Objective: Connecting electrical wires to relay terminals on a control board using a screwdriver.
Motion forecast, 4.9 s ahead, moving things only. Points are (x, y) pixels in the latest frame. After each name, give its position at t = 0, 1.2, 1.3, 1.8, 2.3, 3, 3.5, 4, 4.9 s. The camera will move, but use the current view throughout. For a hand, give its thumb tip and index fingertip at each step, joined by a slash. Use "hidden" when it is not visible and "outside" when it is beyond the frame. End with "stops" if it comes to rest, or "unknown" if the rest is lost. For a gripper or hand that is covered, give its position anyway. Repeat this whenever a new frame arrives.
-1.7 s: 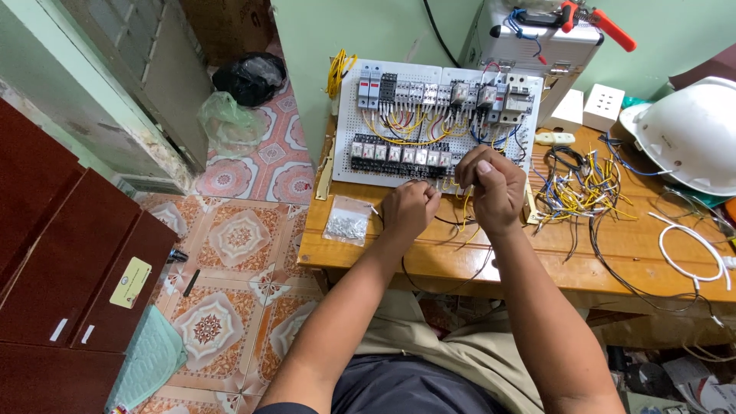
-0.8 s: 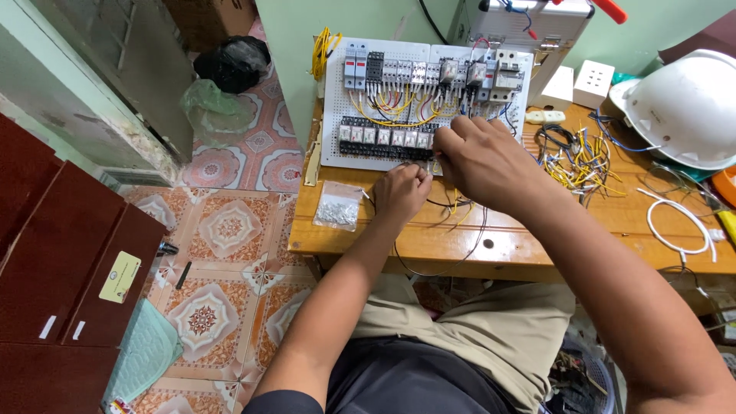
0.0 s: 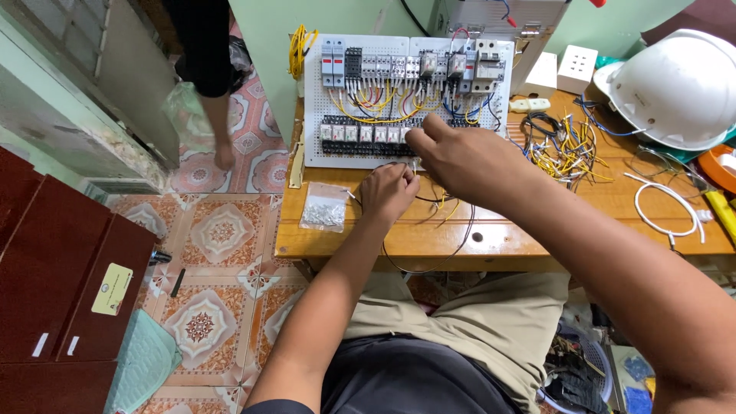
orange and blue screwdriver: hidden hidden hidden (434, 151) (553, 180) (592, 165) (522, 228) (523, 225) (527, 223)
clear plastic terminal cover: hidden hidden hidden hidden (518, 183) (572, 161) (509, 220) stops
left hand: (415, 179)/(407, 189) (416, 181)/(408, 188) (416, 180)/(408, 188) (417, 179)/(408, 180) (511, 190)/(513, 190) (427, 134)/(429, 136) (437, 135)/(435, 123) (428, 157)/(428, 126) (449, 150)/(443, 125)
right hand: (425, 161)/(426, 146) (433, 159)/(426, 143) (442, 153)/(439, 144) (426, 166)/(438, 143) (520, 182)/(527, 170) (570, 162)/(581, 157) (513, 225)/(516, 215) stops

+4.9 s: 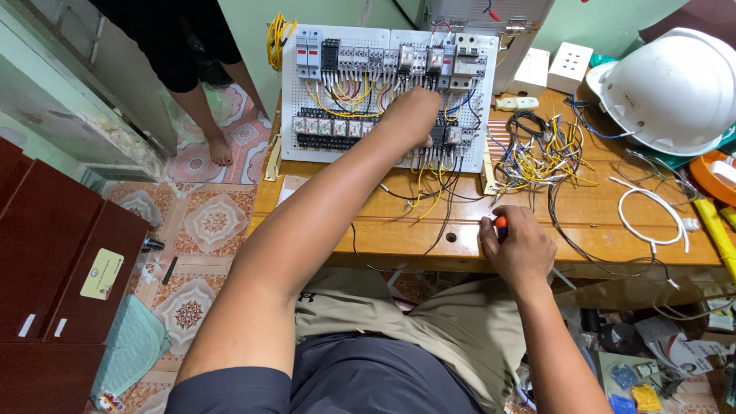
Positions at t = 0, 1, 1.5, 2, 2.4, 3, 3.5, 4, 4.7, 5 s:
orange and blue screwdriver: (501, 225) (504, 226) (503, 226) (531, 291) (531, 298) (527, 305) (636, 222) (618, 193) (545, 171) (504, 158)
clear plastic terminal cover: (485, 219) (488, 218) (490, 218) (475, 272) (486, 271) (488, 282) (601, 209) (594, 201) stops
clear plastic terminal cover: hidden hidden (370, 198) (462, 264) (479, 264) (484, 278) (598, 210) (590, 205) (585, 199) (585, 199)
left hand: (430, 148)/(425, 121) (431, 144)/(433, 130) (367, 204)/(367, 190) (469, 264)/(466, 255) (475, 259)/(482, 251) (490, 288)/(506, 262) (450, 199)/(443, 185) (398, 166)/(401, 160) (401, 168)/(395, 166) (407, 163)/(391, 163)
right hand: (485, 222)/(496, 215) (489, 222)/(500, 213) (488, 223)/(500, 214) (495, 270)/(484, 263) (496, 272)/(494, 269) (495, 292)/(494, 287) (601, 214)/(615, 217) (586, 191)/(611, 195) (432, 110)/(422, 141) (432, 110)/(422, 141)

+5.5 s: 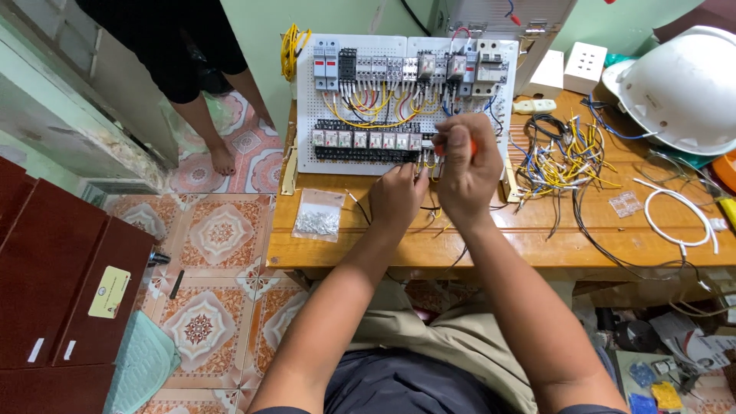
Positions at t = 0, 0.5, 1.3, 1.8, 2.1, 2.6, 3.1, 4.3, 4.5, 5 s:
orange and blue screwdriver: (458, 147) (463, 132) (446, 143) (435, 150) (436, 150) (438, 149) (456, 147) (449, 149) hidden hidden
right hand: (461, 129)/(437, 137) (431, 120)/(448, 129) (437, 150)/(441, 131) (437, 150)/(443, 134) (459, 153)/(456, 141) (446, 150)/(450, 141) (464, 148)/(468, 135) (432, 143)/(468, 159) (426, 157)/(418, 144) (430, 179)/(435, 152)

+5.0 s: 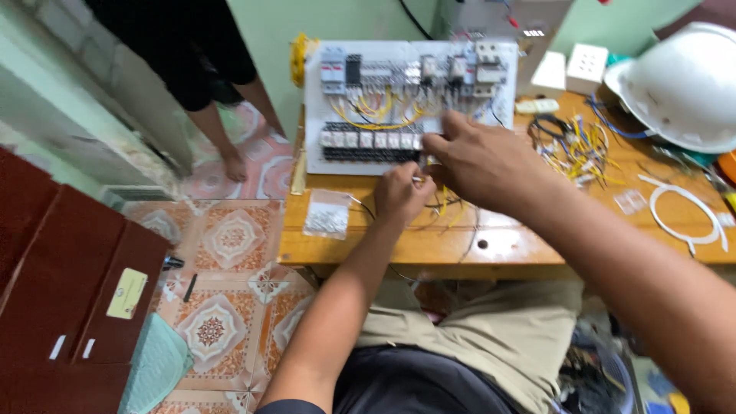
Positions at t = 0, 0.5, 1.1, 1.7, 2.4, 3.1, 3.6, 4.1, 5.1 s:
orange and blue screwdriver: hidden hidden hidden (440, 141) (479, 132) (524, 122) outside (533, 171) (447, 153)
short yellow jumper wire: (423, 177) (422, 181) (423, 182) (428, 182) (429, 185) (432, 174) (561, 168) hidden hidden
left hand: (427, 179)/(418, 181) (427, 184)/(420, 185) (429, 187)/(422, 186) (435, 190)/(424, 190) (437, 188)/(425, 190) (437, 176)/(436, 178) (560, 182)/(546, 192) (429, 168)/(427, 172) (431, 168)/(432, 170)
right hand: (432, 173)/(436, 147) (443, 148)/(433, 128) (440, 145)/(437, 137) (434, 147)/(442, 126) (436, 147)/(444, 123) (522, 129)/(544, 120) outside (527, 179)/(545, 167) (458, 158)/(458, 154)

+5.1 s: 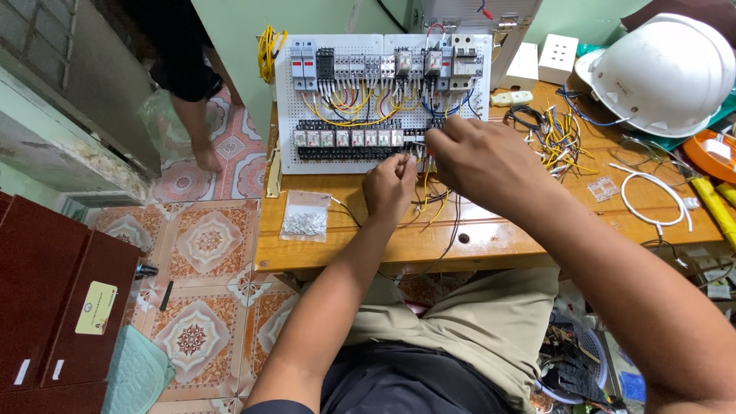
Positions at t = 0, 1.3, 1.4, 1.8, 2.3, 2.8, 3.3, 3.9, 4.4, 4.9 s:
orange and blue screwdriver: (429, 149) hidden hidden hidden hidden hidden (449, 134) (444, 137) (443, 146) hidden
right hand: (440, 154)/(440, 150) (435, 141)/(436, 124) (434, 150)/(426, 131) (439, 149)/(444, 140) (439, 142)/(437, 132) (430, 144)/(435, 135) (453, 136)/(458, 121) (449, 142)/(454, 131) (452, 160)/(447, 144) (435, 135)/(439, 131)

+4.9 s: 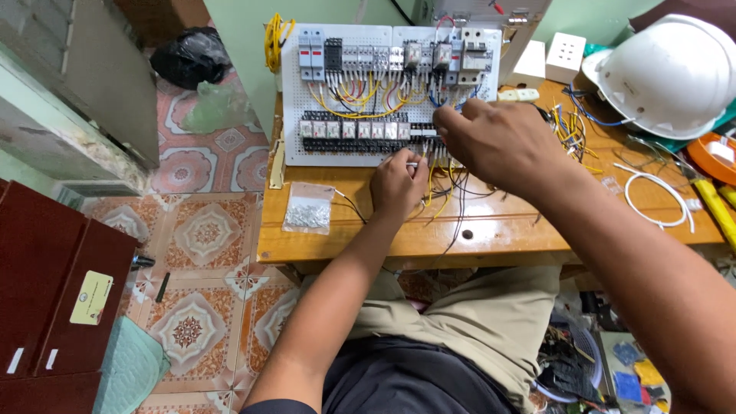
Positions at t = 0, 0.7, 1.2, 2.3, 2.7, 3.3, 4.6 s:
left hand: (424, 163)/(418, 164) (423, 162)/(418, 166) (422, 163)/(417, 162) (417, 162)/(417, 160) (421, 158)/(418, 160) (424, 168)/(421, 172) (556, 211)/(541, 206)
right hand: (447, 129)/(450, 125) (445, 141)/(436, 132) (444, 145)/(444, 133) (435, 129)/(432, 115) (447, 132)/(434, 107) (432, 130)/(455, 112) (452, 116)/(464, 104)

